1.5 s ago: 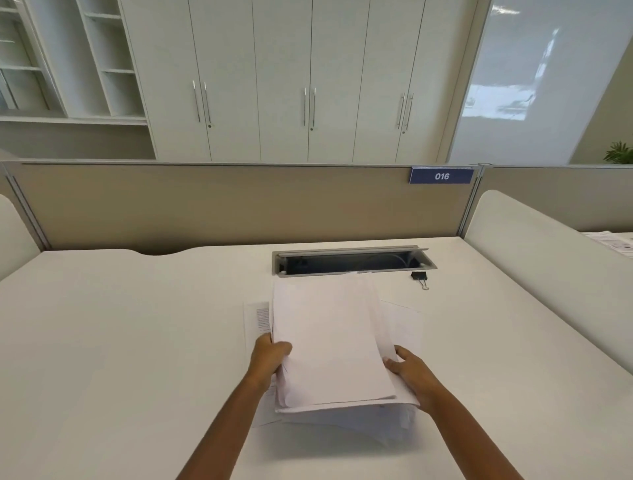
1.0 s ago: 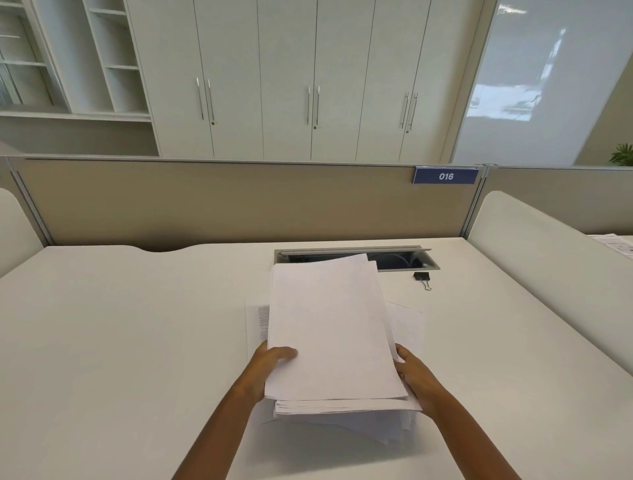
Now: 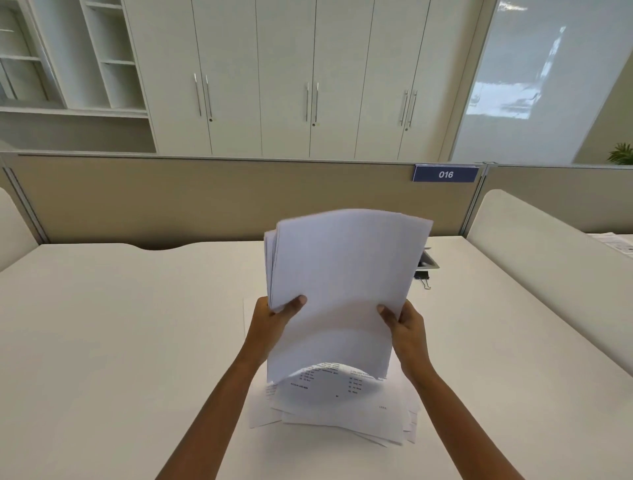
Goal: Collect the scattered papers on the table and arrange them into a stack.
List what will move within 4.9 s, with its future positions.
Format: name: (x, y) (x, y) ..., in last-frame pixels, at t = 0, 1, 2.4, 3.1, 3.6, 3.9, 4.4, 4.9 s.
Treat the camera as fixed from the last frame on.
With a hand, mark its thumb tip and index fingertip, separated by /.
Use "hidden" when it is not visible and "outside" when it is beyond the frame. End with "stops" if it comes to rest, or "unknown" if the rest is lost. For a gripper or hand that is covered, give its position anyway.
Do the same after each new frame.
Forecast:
stack of white papers: (338, 292) (314, 303) (246, 309) (296, 360) (261, 339) stops
sheet with two-column text: (336, 393) (336, 393) (355, 348) (326, 310) (287, 326) (285, 325) (287, 324) (285, 329)
sheet with eye pictures: hidden hidden hidden (346, 403) (346, 403) (340, 382) (342, 381) (367, 319)
left hand: (308, 297)/(300, 291) (287, 316)/(287, 314) (232, 325)/(232, 327) (278, 342)/(284, 342) (253, 354)/(256, 356) (249, 352)/(252, 354) (251, 348)/(256, 350) (238, 346)/(244, 350)
right hand: (381, 306)/(378, 297) (376, 336)/(384, 313) (403, 353)/(403, 347) (374, 326)/(374, 319) (371, 355)/(390, 375) (350, 385)/(395, 365) (359, 387)/(373, 371) (396, 330)/(399, 330)

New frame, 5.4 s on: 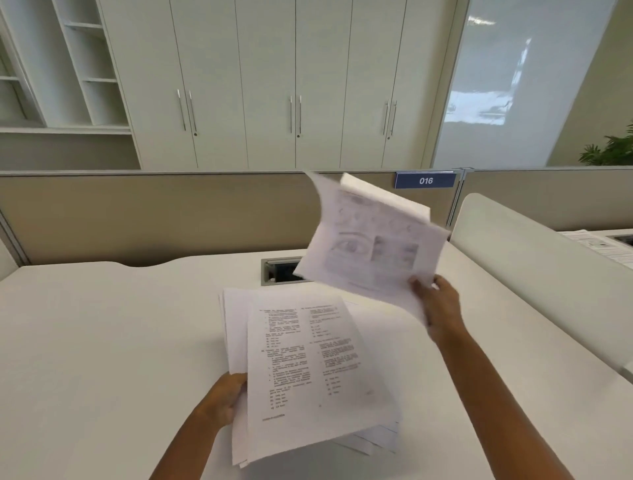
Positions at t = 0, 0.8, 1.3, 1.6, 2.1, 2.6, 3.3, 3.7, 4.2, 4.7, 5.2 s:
stack of white papers: (297, 371) (311, 379) (314, 308) (317, 322) (315, 317) (281, 315) (269, 337) (269, 342) (303, 371) (307, 385) (302, 375)
sheet with eye pictures: (371, 247) (316, 372) (322, 306) (318, 322) (316, 318) (284, 313) (272, 334) (270, 339) (296, 376) hidden hidden
printed form sheet with scribble: hidden hidden (358, 401) (358, 401) (358, 401) (367, 356) (382, 362) (392, 347) (322, 316) (318, 365) (304, 367)
left hand: (264, 373)/(268, 379) (277, 379)/(277, 373) (287, 328)/(282, 317) (292, 333)/(290, 305) (290, 340)/(283, 318) (260, 327)/(259, 323) (251, 346)/(250, 339) (247, 353)/(247, 346) (283, 366)/(284, 358) (282, 376)/(288, 376) (274, 375)/(276, 366)
right hand: (410, 280)/(413, 277) (359, 383)/(367, 363) (373, 315)/(373, 305) (355, 320)/(368, 295) (352, 326)/(362, 309) (350, 394)/(359, 361) (395, 382)/(435, 366) (418, 350)/(427, 343) (325, 358)/(314, 340) (292, 398)/(283, 378) (288, 375)/(295, 380)

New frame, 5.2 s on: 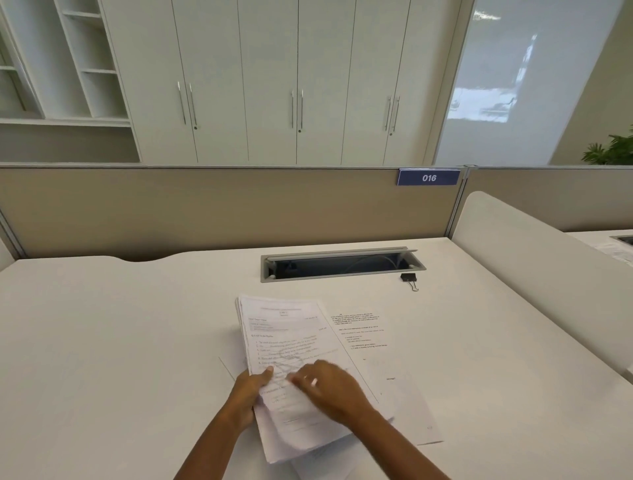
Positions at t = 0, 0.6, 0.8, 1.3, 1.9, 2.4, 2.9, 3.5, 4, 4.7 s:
stack of white papers: (302, 374) (255, 350) (256, 352) (244, 352) (302, 378) (303, 372) (265, 347) (263, 355) (312, 364) (310, 324)
printed form sheet with scribble: (305, 368) (259, 345) (260, 346) (248, 348) hidden hidden hidden hidden hidden hidden
sheet with text paragraphs: (328, 462) (326, 414) (327, 414) (387, 274) (307, 356) (301, 364) (267, 342) (263, 348) hidden hidden
sheet with printed questions: (381, 371) (381, 371) (381, 371) (381, 371) (381, 371) (381, 371) (361, 382) (410, 274) (315, 349) (310, 326)
left hand: (273, 374)/(275, 364) (233, 362)/(235, 356) (232, 365)/(235, 359) (220, 362)/(223, 356) (272, 375)/(278, 371) (267, 374)/(269, 364) (236, 358)/(236, 347) (231, 362)/(234, 352) (271, 362)/(278, 354) (277, 320)/(278, 295)
right hand: (287, 375)/(295, 379) (348, 399)/(386, 366) (347, 399)/(377, 375) (410, 308)/(422, 308) (337, 372)/(346, 363) (349, 361)/(358, 375) (381, 387)/(411, 378) (439, 303)/(443, 299) (348, 355)/(364, 347) (346, 332)/(362, 308)

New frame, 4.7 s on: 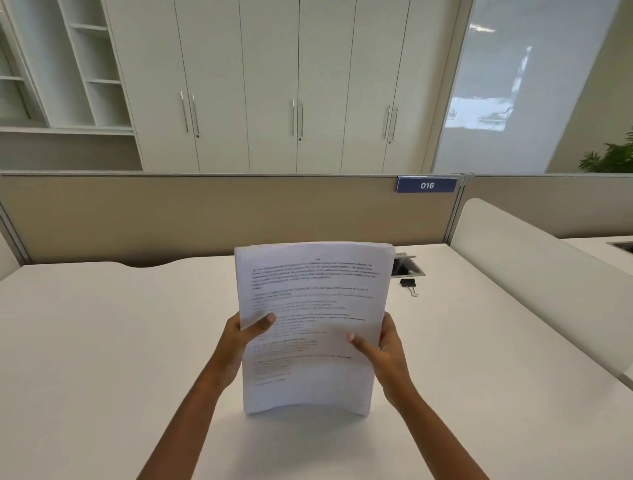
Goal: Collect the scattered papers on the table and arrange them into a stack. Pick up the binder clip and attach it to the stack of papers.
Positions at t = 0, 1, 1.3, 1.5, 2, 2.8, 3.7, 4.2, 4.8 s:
stack of white papers: (312, 327) (308, 336) (311, 335) (312, 334) (309, 351) (309, 326) (299, 353) (295, 355) (293, 351)
sheet with printed questions: (313, 327) (309, 335) (310, 334) (312, 332) (310, 351) (309, 326) (299, 353) (295, 354) (293, 351)
left hand: (281, 322)/(281, 298) (285, 350)/(273, 331) (289, 264)/(275, 225) (291, 284)/(280, 262) (253, 287)/(225, 253) (292, 343)/(284, 330) (275, 366)/(269, 363) (259, 365)/(243, 361) (294, 332)/(275, 310)
right hand: (347, 334)/(362, 311) (359, 373)/(350, 362) (360, 375)/(351, 365) (353, 372)/(348, 357) (354, 357)/(348, 349) (345, 350)/(351, 324) (346, 368)/(343, 360) (340, 368)/(339, 364) (376, 345)/(377, 335)

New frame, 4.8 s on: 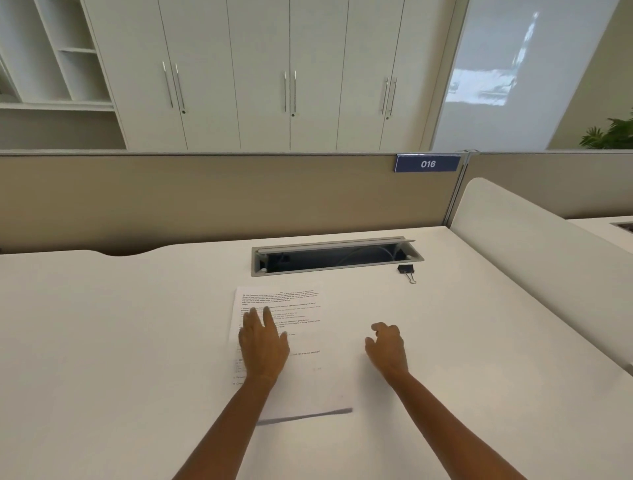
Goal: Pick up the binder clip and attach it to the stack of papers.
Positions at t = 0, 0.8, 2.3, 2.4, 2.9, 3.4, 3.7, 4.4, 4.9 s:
black binder clip: (405, 269) (405, 269) (330, 343) (324, 341) (308, 334) (295, 334) (283, 346) (286, 334) (381, 353)
left hand: (284, 327)/(263, 303) (382, 290)/(369, 269) (323, 369)/(329, 365) (316, 367)/(323, 362) (298, 357)/(306, 352) (274, 324)/(283, 318) (270, 335)/(276, 325) (288, 326)/(294, 329) (237, 357)/(225, 357)
right hand: (372, 339)/(373, 328) (411, 276)/(416, 269) (326, 342)/(327, 347) (319, 339)/(320, 345) (304, 329)/(305, 337) (296, 326)/(291, 333) (290, 339)/(283, 339) (302, 336)/(296, 342) (400, 357)/(401, 360)

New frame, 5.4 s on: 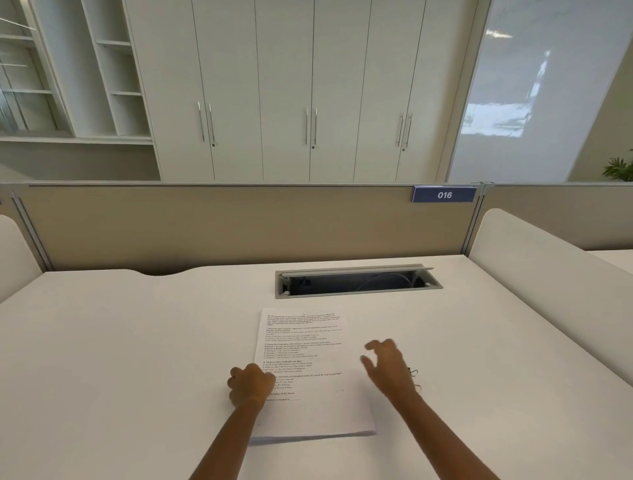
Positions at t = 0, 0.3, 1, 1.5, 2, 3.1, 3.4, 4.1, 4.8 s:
stack of white papers: (307, 370) (307, 370) (309, 370) (310, 371) (327, 361) (318, 324) (313, 319) stops
sheet with printed questions: (307, 370) (307, 370) (309, 370) (310, 371) (327, 361) (318, 324) (313, 319) stops
left hand: (263, 375)/(254, 377) (266, 372)/(256, 375) (274, 365)/(267, 368) (277, 365)/(275, 361) (302, 339)/(304, 315) (293, 323)/(290, 311) (284, 308)/(285, 302) (283, 308)/(284, 301) (288, 313)/(286, 301)
right hand: (363, 355)/(367, 342) (341, 392)/(339, 371) (348, 392)/(347, 372) (349, 394)/(346, 372) (343, 393)/(341, 366) (365, 342)/(362, 330) (384, 351)/(382, 344) (412, 366)/(411, 378) (405, 370)/(406, 371)

